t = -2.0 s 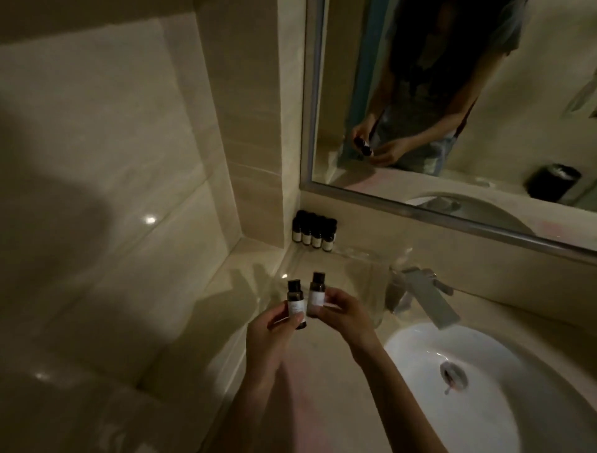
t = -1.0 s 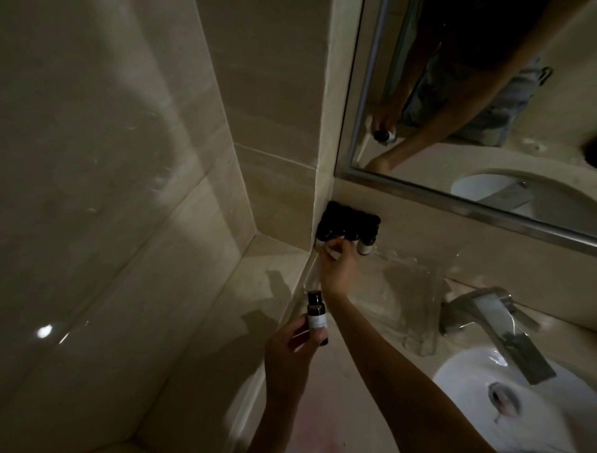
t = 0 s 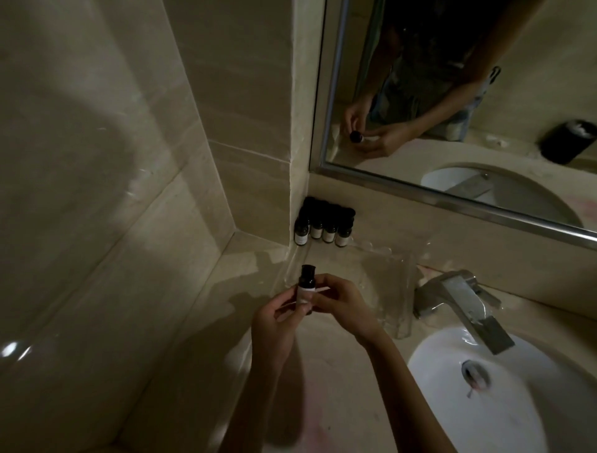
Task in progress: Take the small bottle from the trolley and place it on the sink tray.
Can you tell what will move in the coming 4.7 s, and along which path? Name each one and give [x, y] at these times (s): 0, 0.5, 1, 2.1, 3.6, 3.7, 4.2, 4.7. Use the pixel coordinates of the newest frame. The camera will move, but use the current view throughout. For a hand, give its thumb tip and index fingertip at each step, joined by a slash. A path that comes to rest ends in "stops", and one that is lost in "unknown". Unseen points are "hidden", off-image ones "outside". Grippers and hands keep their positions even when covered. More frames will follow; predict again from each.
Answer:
small dark bottle with white label: [306, 289] [317, 242] [315, 238] [359, 347] hidden hidden hidden hidden
left hand: [306, 305]/[301, 285] [302, 306]/[303, 290] [303, 309]/[302, 294] outside unknown
right hand: [304, 293]/[303, 286] [315, 246]/[324, 236] [316, 241]/[324, 238] outside unknown

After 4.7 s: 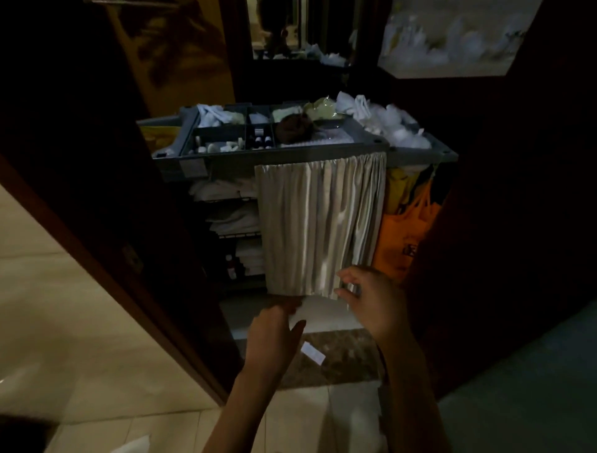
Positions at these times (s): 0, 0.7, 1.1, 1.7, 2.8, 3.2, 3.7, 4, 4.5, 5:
small dark bottle with white label: hidden hidden hidden hidden [252, 126] [251, 123] [249, 127] [248, 125] [241, 125] [240, 124]
small dark bottle with white label: hidden hidden hidden hidden [258, 119] [258, 119] [258, 119] [258, 119] [259, 125] [259, 134]
left hand: [305, 316]/[301, 296] [267, 193]/[266, 183] [239, 177]/[238, 171] [212, 169]/[210, 162] [242, 124]/[241, 121] [255, 123]/[251, 117] [245, 124]/[248, 126] [249, 127]/[249, 125] [242, 126]/[243, 125] [243, 127]/[242, 124]
right hand: [335, 288]/[336, 274] [280, 188]/[279, 181] [252, 170]/[251, 165] [226, 154]/[224, 149] [252, 125]/[250, 122] [252, 122]/[252, 117] [251, 124]/[250, 119] [249, 124]/[250, 118] [260, 127]/[257, 121] [260, 135]/[261, 132]

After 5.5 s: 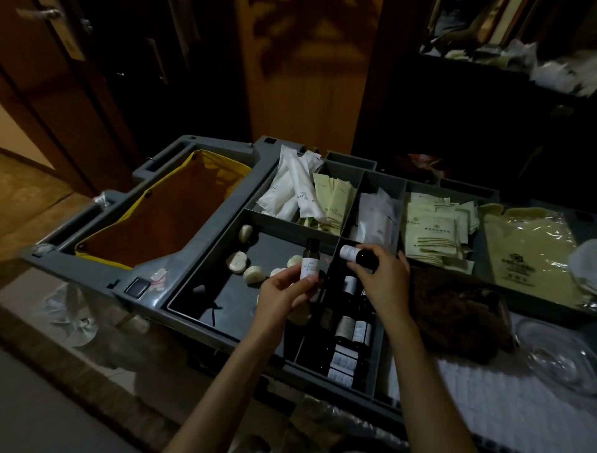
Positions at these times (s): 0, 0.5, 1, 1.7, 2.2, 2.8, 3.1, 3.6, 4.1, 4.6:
small dark bottle with white label: [310, 266] [310, 266] [306, 264] [352, 251] outside hidden hidden hidden hidden hidden
small dark bottle with white label: [356, 255] [345, 242] [325, 259] [373, 261] outside hidden hidden hidden hidden hidden
left hand: [314, 275]/[315, 264] [314, 276]/[314, 263] [312, 273]/[311, 259] [356, 261]/[359, 253] outside unknown
right hand: [349, 260]/[356, 249] [342, 245]/[353, 227] [330, 252]/[326, 239] [368, 266]/[374, 240] outside unknown

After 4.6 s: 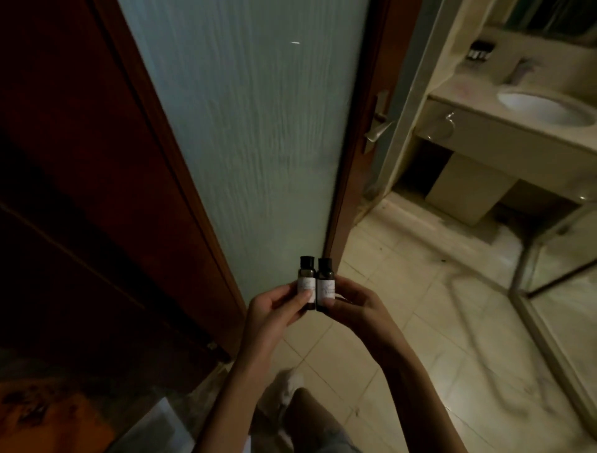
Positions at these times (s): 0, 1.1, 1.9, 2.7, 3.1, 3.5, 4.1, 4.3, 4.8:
small dark bottle with white label: [306, 283] [503, 163] [552, 100] [524, 60] [528, 49] [528, 39] [494, 34] [498, 33] [490, 34]
small dark bottle with white label: [326, 285] [519, 165] [566, 98] [534, 59] [538, 47] [534, 42] [501, 34] [503, 35] [495, 38]
left hand: [310, 293]/[308, 280] [501, 168]/[503, 162] [550, 103]/[551, 100] [525, 63]/[525, 61] [528, 51]/[528, 50] [530, 41]/[529, 42] [495, 37]/[495, 34] [497, 37]/[500, 33] [491, 37]/[492, 34]
right hand: [322, 303]/[316, 278] [510, 170]/[512, 164] [563, 100]/[565, 99] [532, 61]/[530, 60] [536, 47]/[535, 47] [532, 43]/[532, 41] [498, 38]/[501, 31] [499, 38]/[503, 33] [491, 41]/[496, 38]

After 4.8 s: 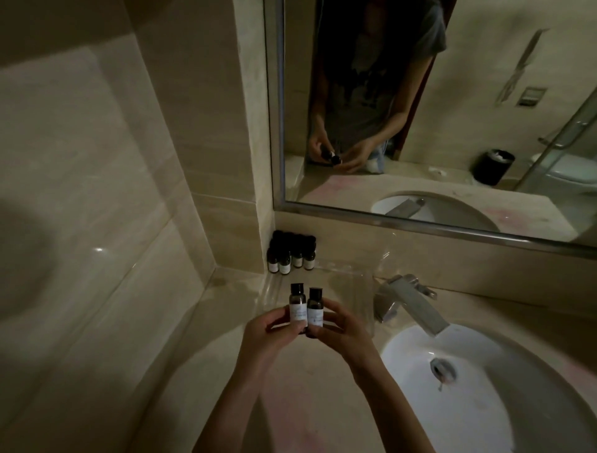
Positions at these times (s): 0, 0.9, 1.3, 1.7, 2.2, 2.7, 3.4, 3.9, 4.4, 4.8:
small dark bottle with white label: [298, 308] [280, 313] [278, 313] [279, 316] [281, 316] [285, 316] [310, 285] [305, 268] stops
small dark bottle with white label: [315, 313] [294, 276] [296, 270] [296, 262] stops
left hand: [303, 321]/[301, 305] [286, 330]/[283, 315] [286, 326]/[280, 313] [283, 332]/[277, 317] [285, 331]/[281, 317] [290, 328]/[286, 312] [284, 341]/[280, 319] stops
right hand: [309, 328]/[316, 299] [293, 287]/[297, 277] [294, 282]/[300, 273] [300, 274]/[303, 268] [299, 273]/[306, 265] [295, 309]/[288, 307] [308, 289]/[311, 285] [304, 276]/[310, 266] [307, 272]/[321, 256] [305, 270]/[315, 257]

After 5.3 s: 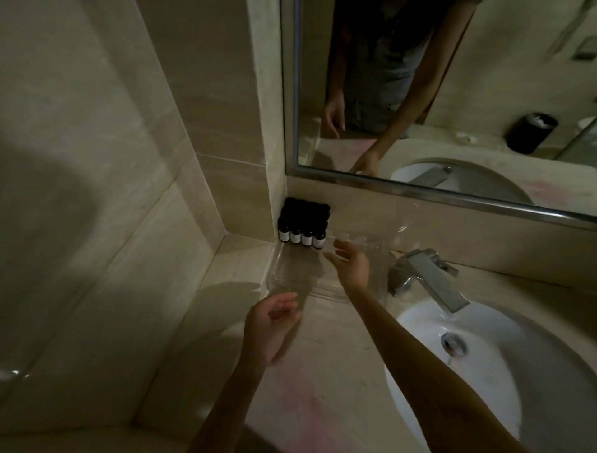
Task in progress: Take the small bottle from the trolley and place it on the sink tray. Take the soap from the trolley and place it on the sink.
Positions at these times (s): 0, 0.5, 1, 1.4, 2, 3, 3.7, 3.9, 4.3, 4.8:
left hand: [298, 315]/[296, 295] [320, 352]/[317, 325] [281, 406]/[273, 375] outside unknown
right hand: [325, 254]/[335, 243] [352, 332]/[357, 314] [305, 417]/[305, 392] outside unknown

